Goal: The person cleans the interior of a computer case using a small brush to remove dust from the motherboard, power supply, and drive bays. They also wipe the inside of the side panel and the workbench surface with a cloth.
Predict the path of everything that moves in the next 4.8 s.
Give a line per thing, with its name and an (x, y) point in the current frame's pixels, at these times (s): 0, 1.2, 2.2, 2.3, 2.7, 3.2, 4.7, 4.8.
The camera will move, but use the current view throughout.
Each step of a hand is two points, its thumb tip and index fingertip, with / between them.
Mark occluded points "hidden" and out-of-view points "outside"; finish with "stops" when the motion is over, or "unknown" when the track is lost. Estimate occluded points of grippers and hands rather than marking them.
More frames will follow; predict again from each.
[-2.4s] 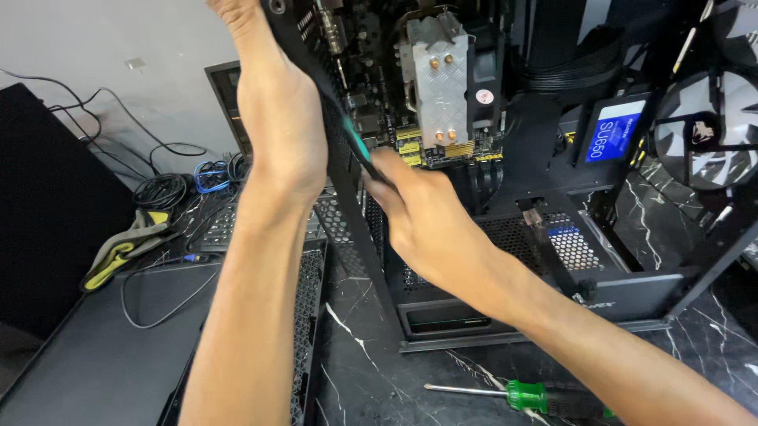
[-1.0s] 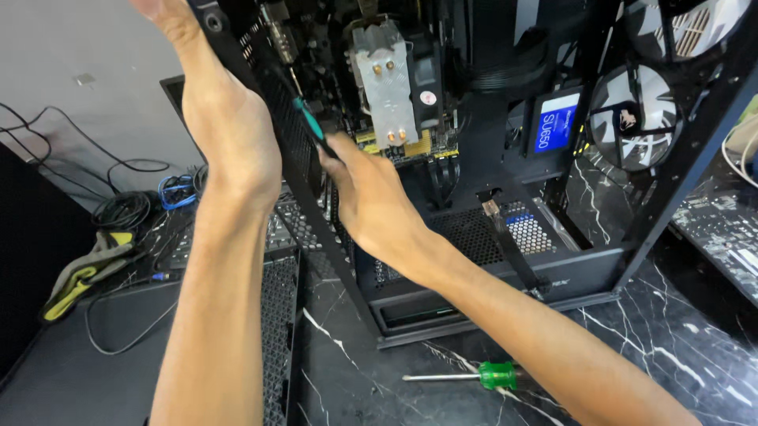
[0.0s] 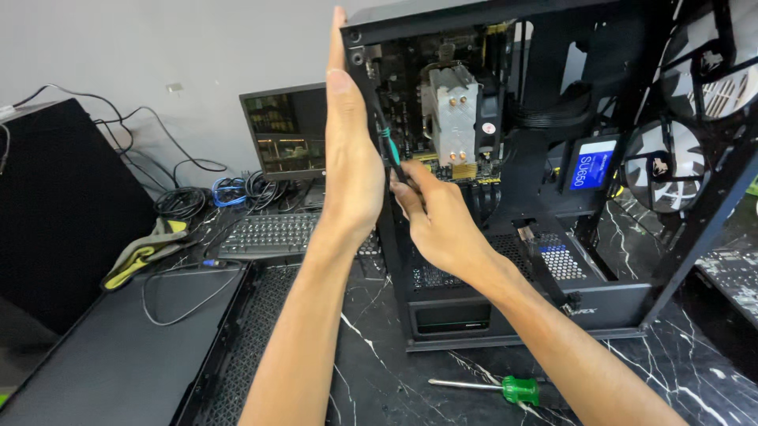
teal and black toothbrush: (388, 141) (388, 140) (392, 129) (390, 128) (405, 138) outside (444, 225) (402, 221)
left hand: (337, 80)/(333, 17) (395, 211)/(365, 166) (396, 220)/(368, 176) (396, 221)/(368, 177) (401, 233)/(371, 194) (395, 243)/(404, 251) (377, 255)/(368, 241) (379, 257)/(368, 247)
right hand: (397, 186)/(390, 188) (392, 172)/(382, 174) (399, 167)/(393, 172) (399, 168)/(393, 175) (419, 180)/(415, 187) (736, 148)/outside (458, 274)/(452, 294) (415, 252)/(407, 279)

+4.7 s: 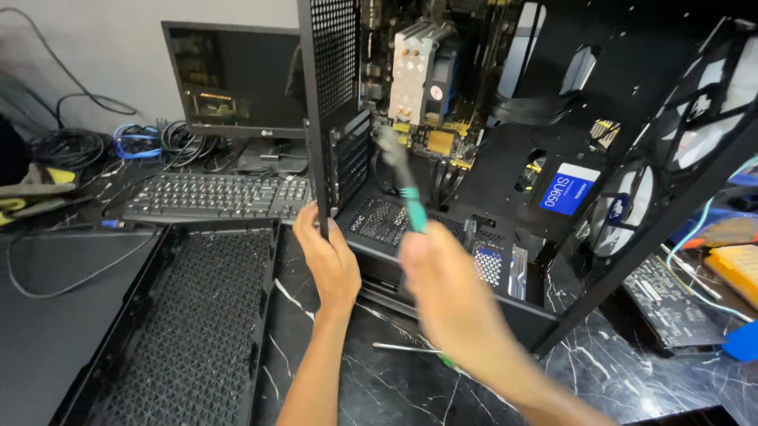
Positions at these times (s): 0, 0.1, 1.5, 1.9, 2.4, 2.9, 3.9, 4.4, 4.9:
teal and black toothbrush: (409, 193) (366, 185) (341, 131) (353, 101) (347, 120) (349, 124) (340, 147) (337, 145) (348, 106)
left hand: (327, 223)/(318, 207) (329, 225)/(317, 214) (324, 228)/(327, 225) stops
right hand: (419, 243)/(411, 264) (379, 219)/(366, 247) (344, 153)/(340, 175) (352, 128)/(339, 154) (337, 142)/(331, 164) (342, 144)/(330, 175) (333, 168)/(335, 201) (331, 166)/(326, 194) (333, 130)/(325, 160)

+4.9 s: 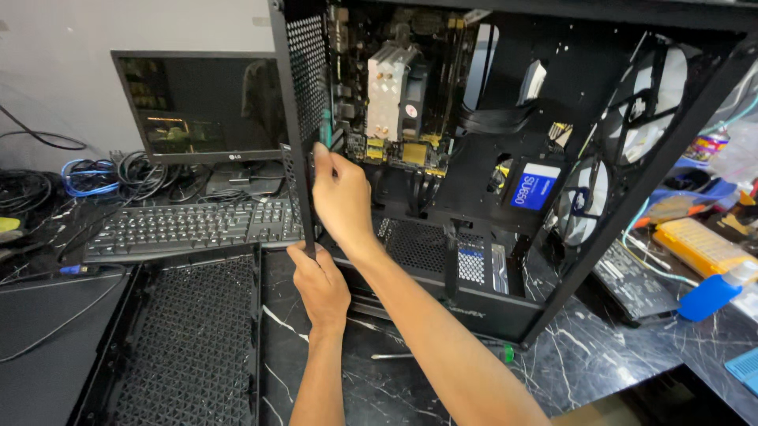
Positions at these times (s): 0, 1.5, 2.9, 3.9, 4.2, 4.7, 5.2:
teal and black toothbrush: (327, 125) (420, 15) (501, 16) (536, 20) (542, 28) (524, 25) (538, 45)
right hand: (315, 150)/(308, 180) (434, 22)/(412, 42) (461, 5)/(474, 0) (495, 10)/(503, 11) (504, 14)/(502, 11) (517, 21)/(524, 16) (547, 52)/(551, 54)

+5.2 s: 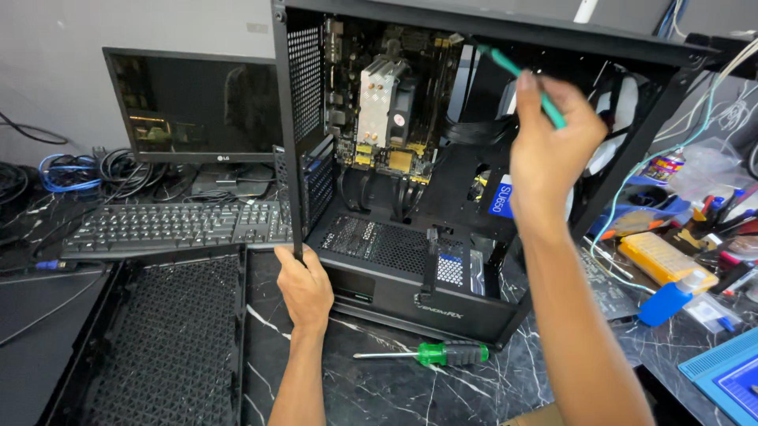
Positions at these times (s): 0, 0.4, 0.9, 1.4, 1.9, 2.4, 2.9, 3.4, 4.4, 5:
teal and black toothbrush: (515, 71) (493, 134) (450, 51) (516, 78) (519, 125) (547, 172) (529, 128) (538, 48) (541, 63) (569, 97)
black open computer case: (448, 175) (446, 178) (445, 173) (442, 178) (445, 183) (445, 183) (445, 183) (452, 161) (460, 162) (459, 162)
left hand: (304, 248)/(301, 253) (298, 251)/(298, 259) (306, 264)/(298, 275) (306, 266)/(297, 273) (333, 248)/(297, 252) (459, 118)/outside (540, 135)/(543, 123) (503, 45)/(493, 35) (516, 45)/(517, 46) (569, 89)/(607, 66)
right hand: (523, 77)/(527, 79) (491, 159)/(486, 136) (473, 77)/(459, 62) (508, 103)/(510, 92) (507, 158)/(509, 138) (594, 228)/(574, 199) (642, 169)/(656, 144) (634, 143)/(716, 52) (629, 145)/(716, 57) (628, 151)/(719, 66)

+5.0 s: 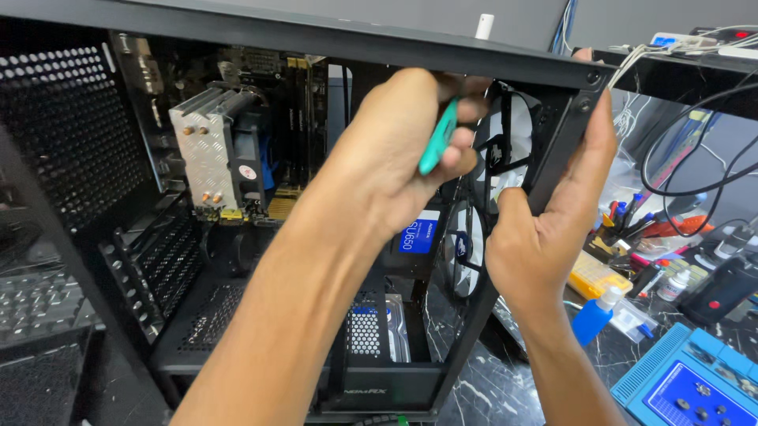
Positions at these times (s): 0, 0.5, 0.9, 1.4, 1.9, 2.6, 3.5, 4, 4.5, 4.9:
teal and black toothbrush: (443, 128) (445, 127) (432, 122) (233, 117) (322, 120) (179, 109) (340, 158) (328, 301) (399, 295) (423, 282)
black open computer case: (314, 219) (310, 227) (308, 226) (316, 222) (310, 225) (310, 224) (312, 230) (303, 244) stops
left hand: (440, 117)/(481, 87) (466, 109)/(473, 83) (442, 111)/(441, 94) (278, 77)/(251, 82) (370, 99)/(344, 91) (244, 103)/(206, 81) (347, 108)/(367, 107) (353, 303)/(341, 294) (419, 308)/(402, 315) (386, 365)/(391, 345)
right hand: (519, 192)/(604, 87) (524, 191)/(607, 93) (520, 196)/(606, 83) (524, 194)/(609, 91) (522, 195)/(609, 93) (525, 191)/(610, 90) (521, 192)/(608, 107) (591, 279)/(578, 284) (425, 314)/(408, 307) (447, 289)/(445, 289)

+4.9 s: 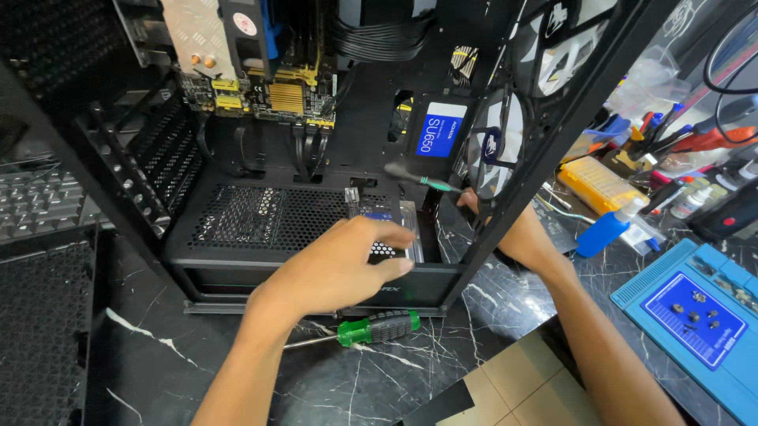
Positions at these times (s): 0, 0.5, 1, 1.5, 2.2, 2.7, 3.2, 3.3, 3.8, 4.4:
teal and black toothbrush: (438, 185) (420, 182) (448, 195) (419, 168) (396, 163) (403, 133) (455, 203) (507, 256) (430, 192) (425, 144)
left hand: (406, 254)/(409, 239) (341, 225)/(379, 210) (323, 208)/(328, 201) (322, 209)/(325, 203) (322, 208)/(326, 202) (320, 210)/(325, 204) (319, 209)/(323, 203) (318, 210)/(325, 203) (313, 210)/(319, 205) (311, 210)/(315, 202)
right hand: (464, 192)/(461, 193) (438, 184)/(457, 186) (478, 218)/(497, 223) (441, 195)/(448, 185) (419, 191)/(432, 197) (418, 170)/(430, 178) (477, 241)/(484, 246) (513, 280)/(510, 299) (414, 234)/(397, 246) (398, 175)/(388, 180)

